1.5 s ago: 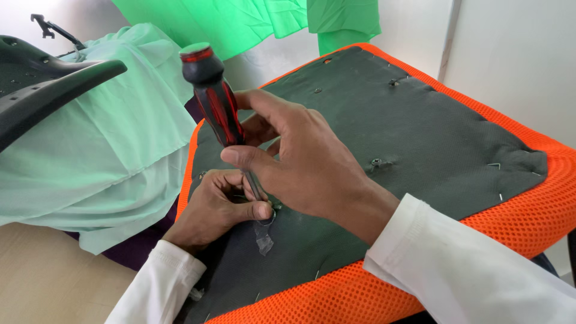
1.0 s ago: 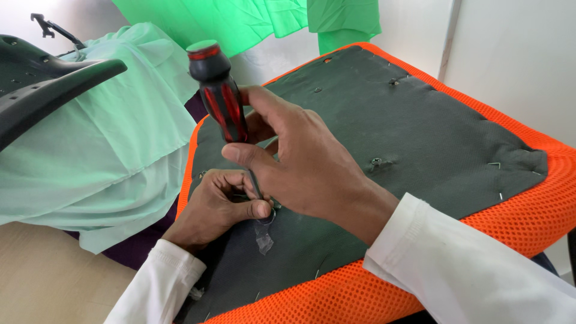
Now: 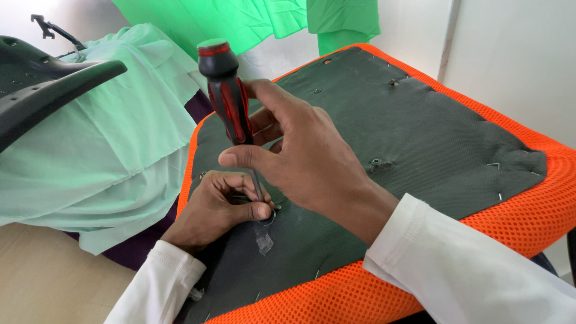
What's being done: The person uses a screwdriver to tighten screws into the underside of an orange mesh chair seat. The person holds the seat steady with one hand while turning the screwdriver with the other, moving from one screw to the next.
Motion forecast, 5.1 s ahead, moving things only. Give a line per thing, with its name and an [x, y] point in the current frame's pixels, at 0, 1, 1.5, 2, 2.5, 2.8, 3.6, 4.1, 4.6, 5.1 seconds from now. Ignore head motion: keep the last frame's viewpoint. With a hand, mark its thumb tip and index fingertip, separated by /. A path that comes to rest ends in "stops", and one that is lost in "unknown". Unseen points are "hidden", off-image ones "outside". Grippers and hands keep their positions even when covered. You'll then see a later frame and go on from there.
red and black screwdriver: [237, 124] [231, 129] [240, 129] [224, 126] [226, 126] [229, 129] [237, 126] [240, 123] [231, 125] [233, 122]
right hand: [216, 158]/[231, 90] [227, 158]/[229, 115] [218, 159]/[231, 119] [224, 156]/[222, 113] [224, 152]/[224, 112] [219, 159]/[228, 119] [222, 154]/[233, 123] [231, 148]/[244, 120] [225, 158]/[229, 107] [229, 143]/[230, 117]

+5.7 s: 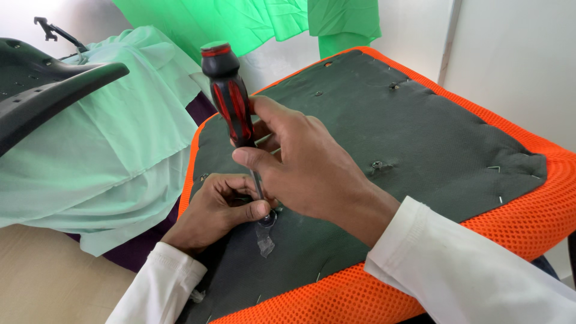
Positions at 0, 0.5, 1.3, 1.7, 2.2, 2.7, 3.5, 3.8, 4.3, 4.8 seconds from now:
red and black screwdriver: [239, 125] [234, 126] [234, 126] [231, 125] [234, 123] [240, 130] [233, 125] [226, 125] [226, 125] [233, 124]
right hand: [236, 153]/[240, 125] [238, 155]/[235, 114] [221, 162]/[233, 132] [218, 155]/[227, 117] [231, 153]/[238, 132] [220, 171]/[240, 138] [229, 151]/[228, 117] [228, 152]/[227, 123] [227, 150]/[229, 122] [230, 152]/[238, 133]

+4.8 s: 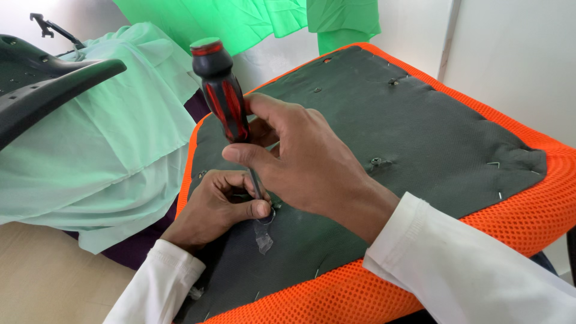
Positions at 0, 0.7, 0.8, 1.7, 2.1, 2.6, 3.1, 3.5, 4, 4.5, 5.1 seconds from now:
red and black screwdriver: [233, 122] [240, 131] [233, 128] [239, 126] [255, 127] [260, 128] [254, 129] [245, 121] [230, 120] [225, 123] [239, 119]
left hand: [269, 210]/[262, 206] [272, 213]/[255, 199] [268, 210]/[266, 205] [270, 207]/[262, 207] [271, 211]/[258, 205] [271, 211]/[260, 204] [271, 207]/[272, 189] [269, 207]/[275, 200] [266, 208]/[269, 203] [264, 203]/[274, 195] [262, 200]/[265, 192]
right hand: [231, 151]/[238, 132] [220, 174]/[240, 139] [221, 164]/[236, 135] [211, 160]/[230, 125] [212, 163]/[240, 124] [215, 164]/[248, 134] [218, 171]/[238, 114] [229, 150]/[246, 116] [211, 148]/[251, 137] [222, 142]/[224, 89] [218, 122]/[237, 47]

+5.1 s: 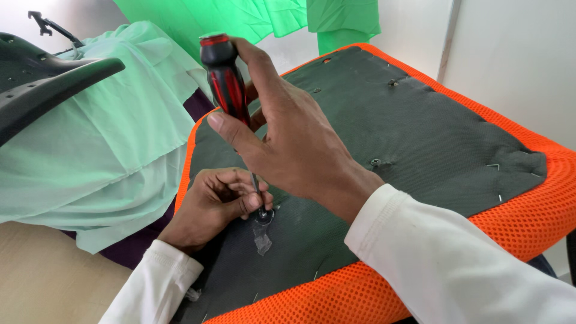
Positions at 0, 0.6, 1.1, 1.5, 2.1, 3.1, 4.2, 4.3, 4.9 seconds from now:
red and black screwdriver: [238, 119] [240, 116] [246, 118] [252, 116] [251, 117] [232, 123] [242, 123] stops
left hand: [261, 201]/[265, 193] [262, 203]/[271, 191] [259, 201]/[272, 190] [263, 204]/[265, 199] [264, 210]/[272, 196] [265, 208]/[274, 197] [271, 208]/[278, 195] [274, 205]/[278, 201] [269, 208]/[280, 197]
right hand: [216, 122]/[236, 46] [237, 123]/[235, 18] [214, 118]/[236, 20] [230, 117]/[253, 19] [238, 120]/[254, 9] [225, 146]/[232, 95] [226, 155]/[247, 130] [228, 146]/[245, 126] [233, 135]/[235, 107]

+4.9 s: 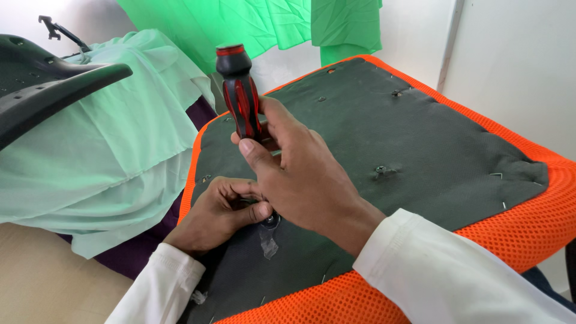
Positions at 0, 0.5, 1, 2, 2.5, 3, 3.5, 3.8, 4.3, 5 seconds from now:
red and black screwdriver: [248, 128] [232, 133] [256, 132] [246, 134] [240, 133] [240, 131] [243, 132] [251, 128] [248, 135] [247, 140]
left hand: [269, 212]/[280, 201] [270, 215]/[278, 202] [285, 214]/[277, 205] [279, 219]/[277, 209] [274, 217]/[274, 203] [273, 217]/[276, 205] [268, 216]/[272, 208] [266, 216]/[262, 211] [263, 219]/[274, 186] [266, 216]/[274, 190]
right hand: [238, 140]/[239, 113] [223, 166]/[232, 137] [242, 155]/[258, 133] [237, 161]/[257, 157] [235, 166]/[253, 154] [234, 165]/[254, 157] [237, 164]/[258, 157] [241, 161]/[264, 159] [237, 167]/[259, 161] [241, 170]/[259, 165]

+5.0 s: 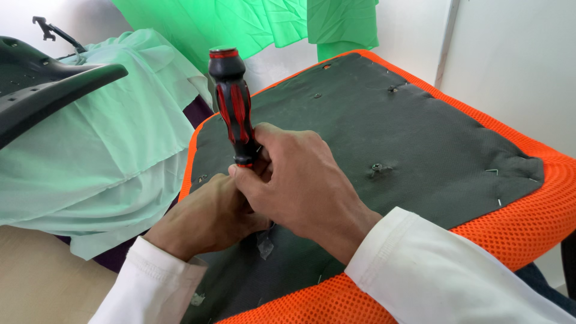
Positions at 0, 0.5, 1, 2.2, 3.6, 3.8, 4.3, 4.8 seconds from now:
red and black screwdriver: [241, 138] [245, 134] [236, 141] [250, 126] [401, 57] [425, 64] [448, 64] [417, 75]
left hand: [263, 215]/[271, 189] [269, 220]/[270, 201] [267, 200]/[270, 182] [254, 213]/[263, 200] [288, 209]/[275, 192] [283, 207]/[275, 197] [260, 218]/[251, 217] [245, 217]/[246, 197]
right hand: [236, 169]/[254, 163] [236, 166]/[255, 162] [229, 168]/[247, 162] [240, 158]/[255, 147] [352, 91]/[361, 102] [387, 101]/[409, 109] [420, 86]/[415, 101] [384, 92]/[392, 105]

